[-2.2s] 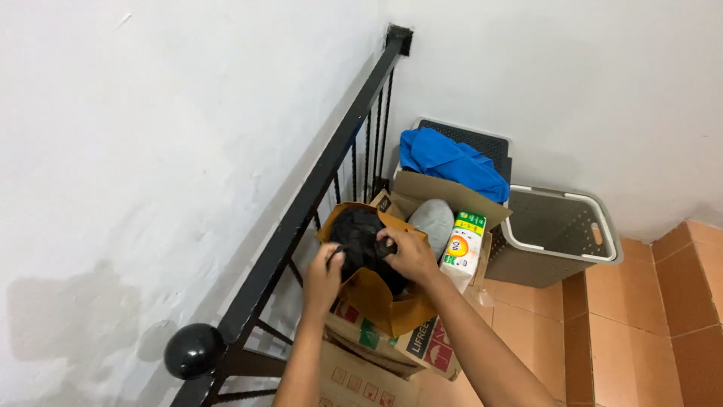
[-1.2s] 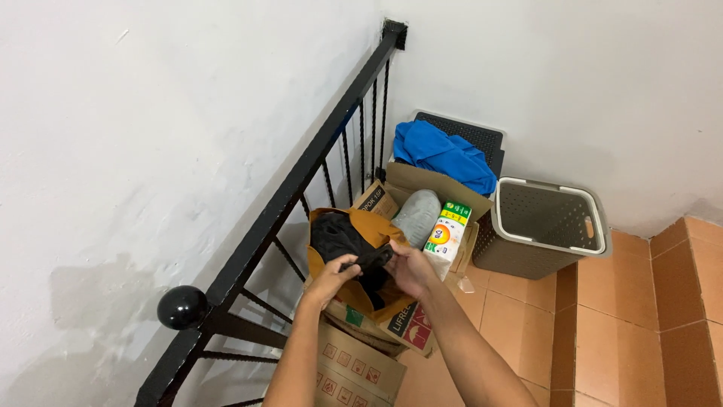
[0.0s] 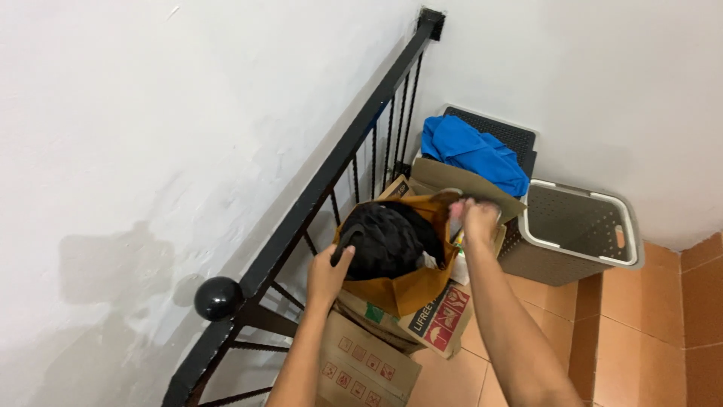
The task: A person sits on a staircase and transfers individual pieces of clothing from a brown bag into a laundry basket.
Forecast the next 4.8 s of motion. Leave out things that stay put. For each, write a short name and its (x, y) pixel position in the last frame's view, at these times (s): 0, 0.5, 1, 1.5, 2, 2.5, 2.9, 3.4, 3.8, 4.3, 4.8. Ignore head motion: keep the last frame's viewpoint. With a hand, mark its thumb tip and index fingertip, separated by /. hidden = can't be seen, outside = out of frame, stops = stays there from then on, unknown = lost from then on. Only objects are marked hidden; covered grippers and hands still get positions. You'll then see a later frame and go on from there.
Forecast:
brown tote bag: (398, 269) (398, 275) (390, 232) stops
dark gray garment: (382, 237) (372, 233) (468, 189) (629, 102) outside (670, 187) (589, 230) (533, 226) stops
blue garment: (474, 154) (474, 154) (474, 154) (474, 154) (474, 154) (474, 154) (474, 154) (474, 154) (475, 157) (529, 172) (566, 163)
left hand: (348, 247)/(347, 264) (346, 272)/(348, 277) (401, 215)/(368, 186) (531, 156)/(498, 136) outside (651, 143)/(631, 140) (581, 192)/(558, 198) (554, 193)/(549, 194) (486, 176)/(458, 158) (489, 159)/(497, 158) (566, 150)/(563, 157)
right hand: (460, 197)/(457, 202) (381, 215)/(400, 206) (586, 126)/(587, 125) outside outside/(684, 128) outside/(713, 167) (622, 201)/(628, 215) (562, 196)/(556, 197) (535, 141)/(528, 140) (536, 122)/(508, 138) (577, 161)/(575, 166)

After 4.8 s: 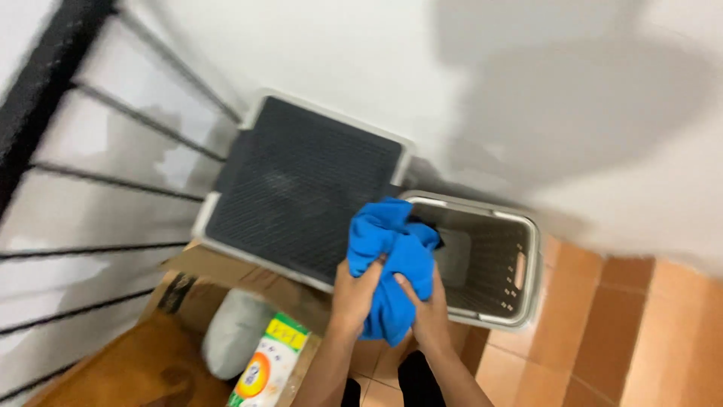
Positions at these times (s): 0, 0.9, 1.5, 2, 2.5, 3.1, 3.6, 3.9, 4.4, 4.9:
brown tote bag: (130, 371) (130, 371) (130, 371) outside outside outside stops
blue garment: (390, 266) (458, 246) (451, 245) stops
small black garment: outside outside outside outside outside outside outside outside (496, 353) (481, 262)
left hand: (382, 255)/(387, 253) (468, 250)/(448, 234) (347, 323)/(344, 294) outside outside outside outside outside (528, 375)/(502, 332) (397, 285)/(391, 272)
right hand: (399, 275)/(420, 247) (527, 261)/(545, 243) (472, 279)/(468, 264) outside outside outside outside outside (529, 372)/(524, 347) (506, 254)/(509, 255)

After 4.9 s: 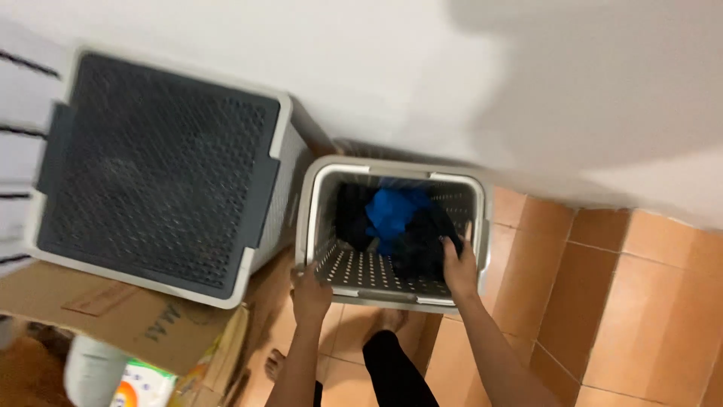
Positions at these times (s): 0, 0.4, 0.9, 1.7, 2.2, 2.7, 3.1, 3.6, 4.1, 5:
brown tote bag: (28, 373) (28, 373) (28, 373) (76, 403) outside outside stops
small black garment: (424, 243) (358, 208) stops
light gray garment: outside outside outside outside outside hidden hidden hidden hidden (424, 347)
left hand: (322, 281)/(317, 264) (313, 260)/(316, 242) (184, 334)/(213, 311) outside outside outside unknown
right hand: (444, 237)/(453, 234) (383, 203)/(390, 199) (382, 208)/(382, 213) outside outside unknown

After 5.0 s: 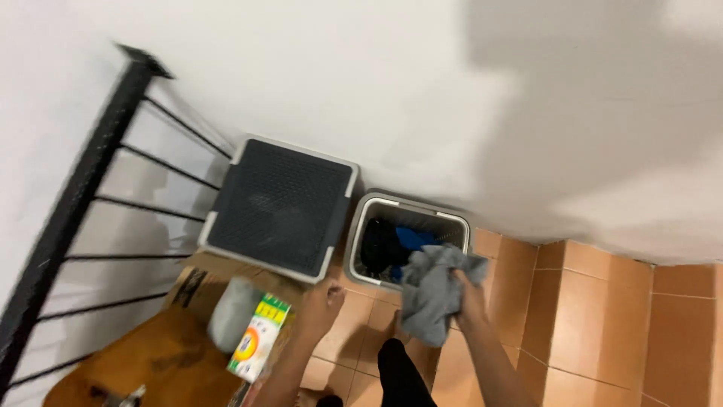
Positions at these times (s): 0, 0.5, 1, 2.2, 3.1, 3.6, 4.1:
brown tote bag: (130, 367) hidden hidden outside outside stops
light gray garment: (435, 291) (415, 243) (397, 241) (395, 233) stops
left hand: (346, 292)/(340, 289) (362, 242)/(362, 230) (354, 246)/(363, 234) outside outside outside outside
right hand: (447, 257)/(460, 266) (422, 233)/(437, 229) (388, 249)/(392, 238) outside outside outside outside

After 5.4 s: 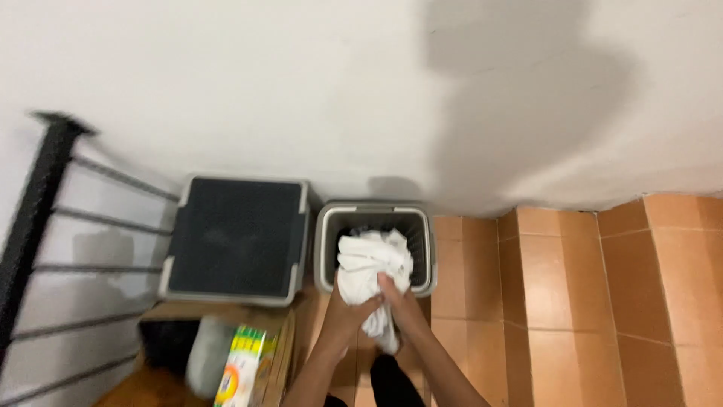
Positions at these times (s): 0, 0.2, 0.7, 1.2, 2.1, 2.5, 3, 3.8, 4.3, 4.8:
brown tote bag: (147, 391) (147, 391) (147, 391) (147, 391) outside outside outside stops
white garment: (373, 275) (387, 256) (398, 237) (390, 243) stops
left hand: (383, 292)/(359, 261) (388, 255)/(376, 238) (400, 255)/(400, 238) (354, 275)/(356, 267) outside outside outside outside outside outside
right hand: (380, 273)/(376, 261) (414, 251)/(417, 248) (426, 247)/(432, 234) (415, 254)/(418, 241) outside outside outside outside outside outside

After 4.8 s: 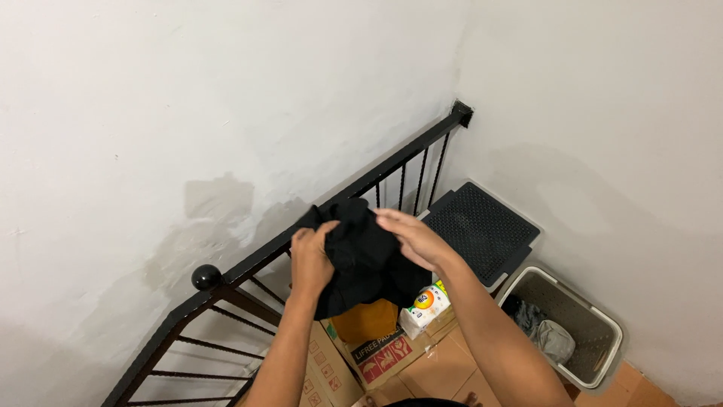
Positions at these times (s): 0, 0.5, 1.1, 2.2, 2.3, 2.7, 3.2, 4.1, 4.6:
large black garment: (361, 260) (363, 258) (389, 243) (635, 270) (661, 274) (636, 300) (547, 314) (522, 315) (522, 315)
left hand: (342, 244)/(340, 227) (338, 214)/(354, 234) (403, 264)/(354, 192) (567, 236)/(546, 242) (601, 265)/(560, 231) (628, 310)/(593, 294) (523, 310)/(522, 298) (520, 302)/(519, 295) (408, 265)/(411, 261)
right hand: (385, 222)/(375, 212) (350, 295)/(396, 201) (384, 227)/(389, 200) (651, 279)/(676, 278) (677, 280)/(700, 282) (635, 300)/(654, 307) (552, 311)/(559, 317) (541, 291)/(538, 291) (413, 263)/(404, 243)

